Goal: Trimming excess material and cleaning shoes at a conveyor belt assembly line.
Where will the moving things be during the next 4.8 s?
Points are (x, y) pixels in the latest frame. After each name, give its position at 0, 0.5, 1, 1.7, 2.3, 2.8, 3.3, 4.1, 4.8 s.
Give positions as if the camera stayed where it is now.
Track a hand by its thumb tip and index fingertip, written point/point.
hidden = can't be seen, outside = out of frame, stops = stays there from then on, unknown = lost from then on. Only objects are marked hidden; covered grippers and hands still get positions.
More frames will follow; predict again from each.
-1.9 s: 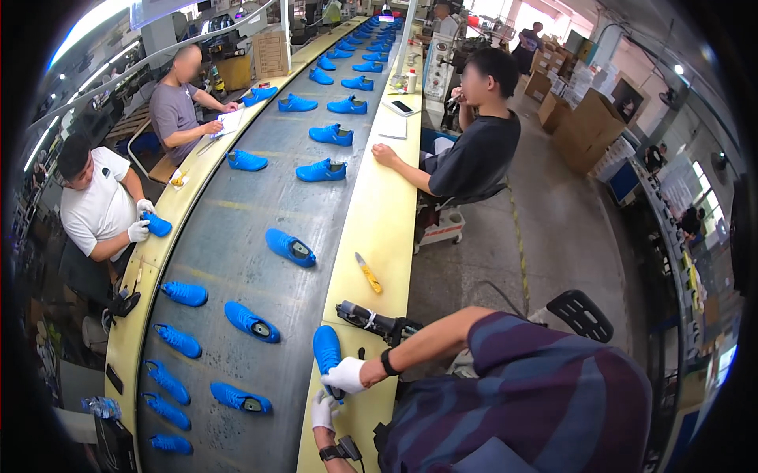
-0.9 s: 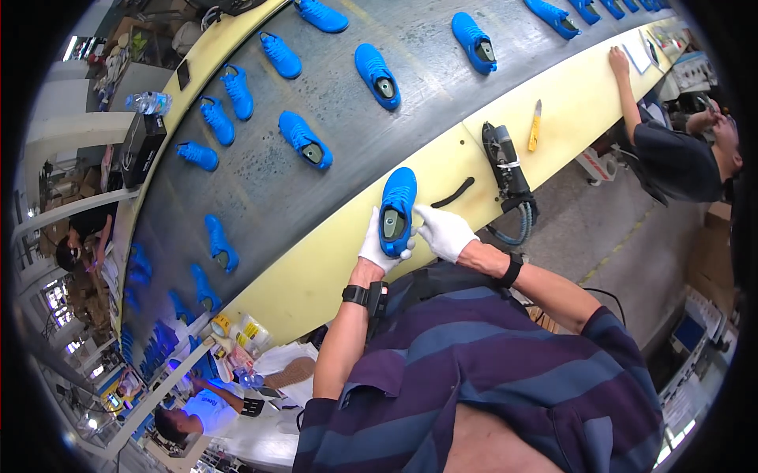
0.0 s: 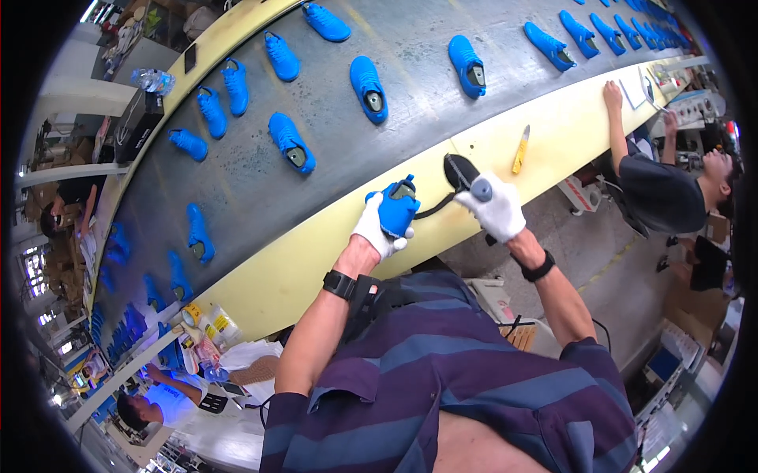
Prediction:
blue sneaker: (397, 208) (401, 203) (400, 215) (346, 219) (230, 191) (211, 213) stops
blue sneaker: (290, 143) (290, 143) (290, 143) (290, 143) (290, 143) (286, 148) (308, 158) (369, 181) (367, 173)
black handheld iron with hose: (469, 187) (463, 183) (463, 184) (484, 171) (503, 176) (504, 176) (506, 167) (497, 148) (477, 183)
left hand: (380, 192)/(402, 197) (382, 185)/(408, 189) (385, 193)/(410, 203) (336, 219)/(360, 218) (225, 213)/(244, 199) (302, 159)/(277, 169) (302, 171)/(304, 168) (374, 220)/(348, 208) (370, 218)/(356, 213)
right hand: (457, 198)/(474, 193) (441, 196)/(463, 191) (444, 197)/(463, 191) (467, 154)/(482, 151) (489, 156)/(500, 154) (492, 157)/(503, 152) (495, 138)/(507, 142) (485, 123)/(500, 123) (365, 211)/(357, 198)

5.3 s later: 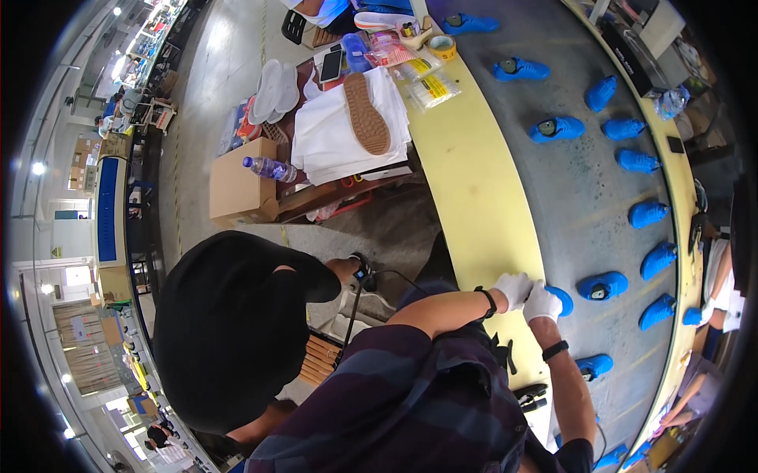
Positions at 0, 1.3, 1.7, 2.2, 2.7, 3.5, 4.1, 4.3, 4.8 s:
blue sneaker: (555, 300) (544, 288) (541, 300) (539, 307) (537, 314) (538, 330) (545, 326) (542, 327) (537, 327)
black handheld iron with hose: (531, 397) (531, 397) (531, 397) (529, 384) (543, 348) (524, 385) (538, 359) (536, 366) (535, 380)
left hand: (526, 297)/(526, 289) (514, 290)/(526, 268) (530, 293)/(525, 293) (539, 288)/(527, 297) (550, 290)/(530, 299) (506, 329)/(524, 308) (512, 329)/(517, 323) (505, 329)/(516, 320) (504, 322)/(516, 313)
right hand: (532, 298)/(539, 291) (521, 296)/(528, 293) (526, 317)/(532, 318) (535, 368)/(534, 376) (535, 324)/(534, 328) (520, 361)/(515, 368) (519, 330)/(517, 340) (517, 336)/(514, 346) (515, 351)/(513, 360)

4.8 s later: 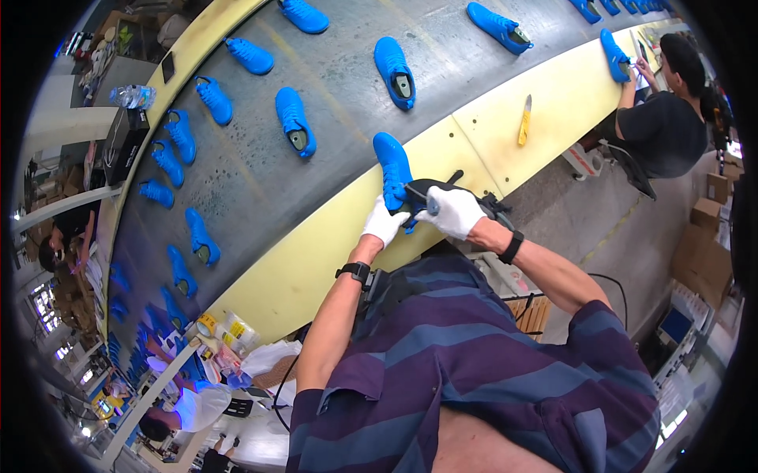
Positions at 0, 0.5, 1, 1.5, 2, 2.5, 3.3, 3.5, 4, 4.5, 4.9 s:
blue sneaker: (394, 173) (408, 171) (401, 171) (417, 184) (410, 190) (391, 216) (386, 214) (374, 227) (335, 224) (341, 226) (249, 241)
black handheld iron with hose: (436, 200) (473, 185) (511, 145) (511, 145) (511, 145) (499, 157) (460, 184) (482, 170) (462, 160) (464, 158) (475, 154)
left hand: (404, 213)/(393, 196) (416, 213)/(394, 191) (401, 201)/(392, 188) (418, 183)/(418, 189) (400, 175)/(421, 184) (383, 181)/(406, 190) (369, 183)/(397, 191) (362, 195)/(392, 200) (360, 231)/(348, 213) (352, 234)/(355, 226) (256, 249)/(271, 239)
right hand: (419, 215)/(434, 205) (450, 192)/(462, 185) (428, 178)/(439, 158) (432, 190)/(431, 189) (443, 180)/(438, 181) (481, 136)/(482, 129) (450, 153)/(467, 151) (460, 141)/(471, 138) (447, 151)/(459, 139) (449, 140)/(460, 131) (467, 134)/(475, 127)

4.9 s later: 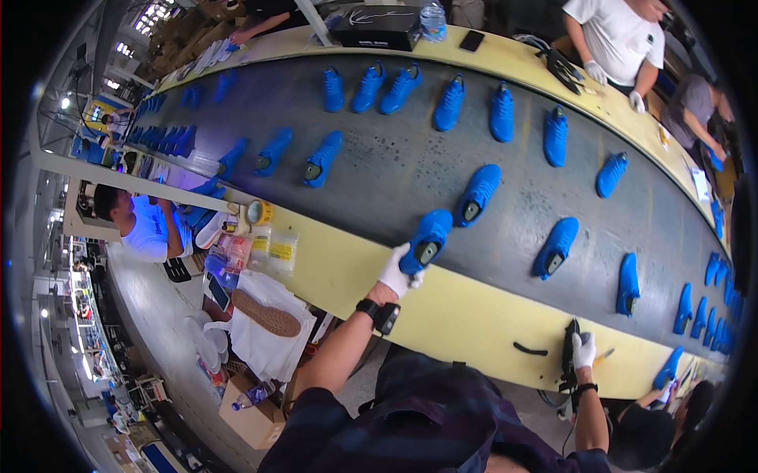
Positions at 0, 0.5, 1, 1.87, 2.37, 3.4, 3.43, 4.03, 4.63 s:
blue sneaker: (426, 240) (374, 182) stops
blue sneaker: (478, 194) (478, 194) (482, 187) (463, 224) (489, 297) (527, 303) (526, 302) (531, 300) (497, 329)
left hand: (406, 243)/(423, 252) (380, 217)/(394, 217) (482, 220)/(454, 204) (457, 225)/(462, 224) (488, 325)/(478, 299) (498, 318)/(494, 311) (498, 317)/(494, 310) (506, 324)/(501, 309) (505, 317)/(512, 328)
right hand: (576, 335)/(581, 336) (579, 336)/(584, 339) (585, 332)/(589, 335) (574, 338)/(579, 342) (574, 332)/(582, 331) (504, 324)/(507, 316) (504, 325)/(508, 317) (509, 322)/(513, 316) (528, 331)/(526, 329)

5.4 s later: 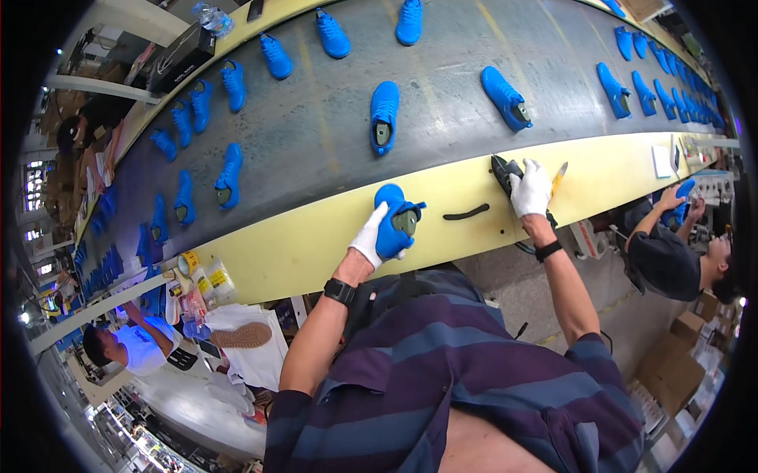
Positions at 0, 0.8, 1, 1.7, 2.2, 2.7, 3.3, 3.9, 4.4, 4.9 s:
blue sneaker: (397, 221) (433, 216) (374, 228) (251, 152) (251, 164) stops
blue sneaker: (384, 117) (384, 117) (384, 117) (384, 117) (358, 104) (367, 116) (249, 164) (254, 230) (382, 198) (428, 186)
black handheld iron with hose: (510, 183) (482, 202) (503, 195) (519, 196) (507, 190) (507, 193) (501, 190) (505, 191) (520, 200) (520, 200)
left hand: (384, 201)/(403, 208) (425, 195)/(441, 202) (388, 212)/(409, 221) (264, 185)/(290, 172) (380, 147)/(351, 138) (372, 135)/(377, 138) (304, 196)/(320, 164) (344, 231)/(306, 188) (389, 223)/(366, 190) (409, 217)/(401, 207)
right hand: (513, 176)/(520, 165) (467, 208)/(478, 200) (491, 184)/(504, 179) (517, 179)/(525, 177) (501, 180)/(511, 177) (500, 181)/(511, 179) (495, 174)/(506, 171) (498, 172)/(509, 169) (450, 189)/(456, 171) (407, 212)/(409, 203)

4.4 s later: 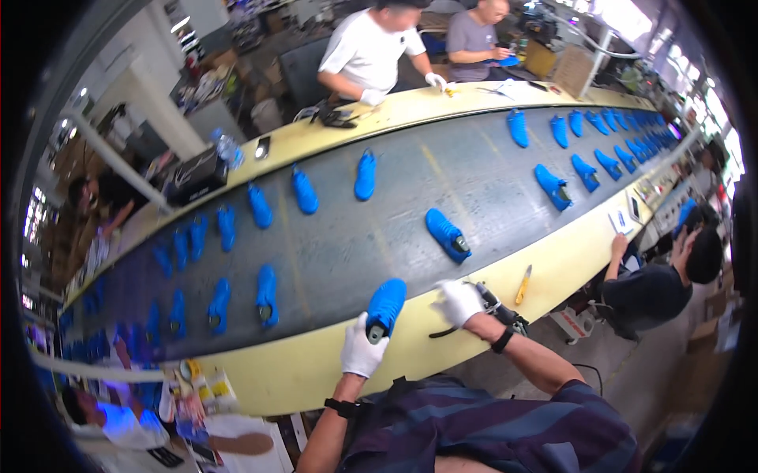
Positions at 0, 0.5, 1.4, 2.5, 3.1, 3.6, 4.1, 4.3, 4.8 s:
blue sneaker: (384, 310) (414, 305) (419, 313) (422, 311) (425, 307) (395, 325) (400, 330) (407, 315) (420, 309)
black handheld iron with hose: (500, 311) (500, 311) (500, 311) (500, 311) (500, 311) (500, 311) (483, 300) (479, 293) (449, 322)
left hand: (387, 337)/(366, 312) (402, 336)/(395, 328) (405, 340)/(395, 332) (408, 341)/(398, 329) (407, 335)/(399, 325) (378, 320)/(401, 330) (390, 315)/(409, 324) (402, 300)/(415, 310) (415, 296)/(432, 303)
right hand: (434, 306)/(437, 292) (400, 331)/(401, 323) (412, 334)/(412, 329) (414, 331)/(414, 325) (415, 328)/(414, 323) (404, 324)/(400, 318) (472, 286)/(477, 275) (472, 289)/(480, 287) (435, 334)/(450, 321)

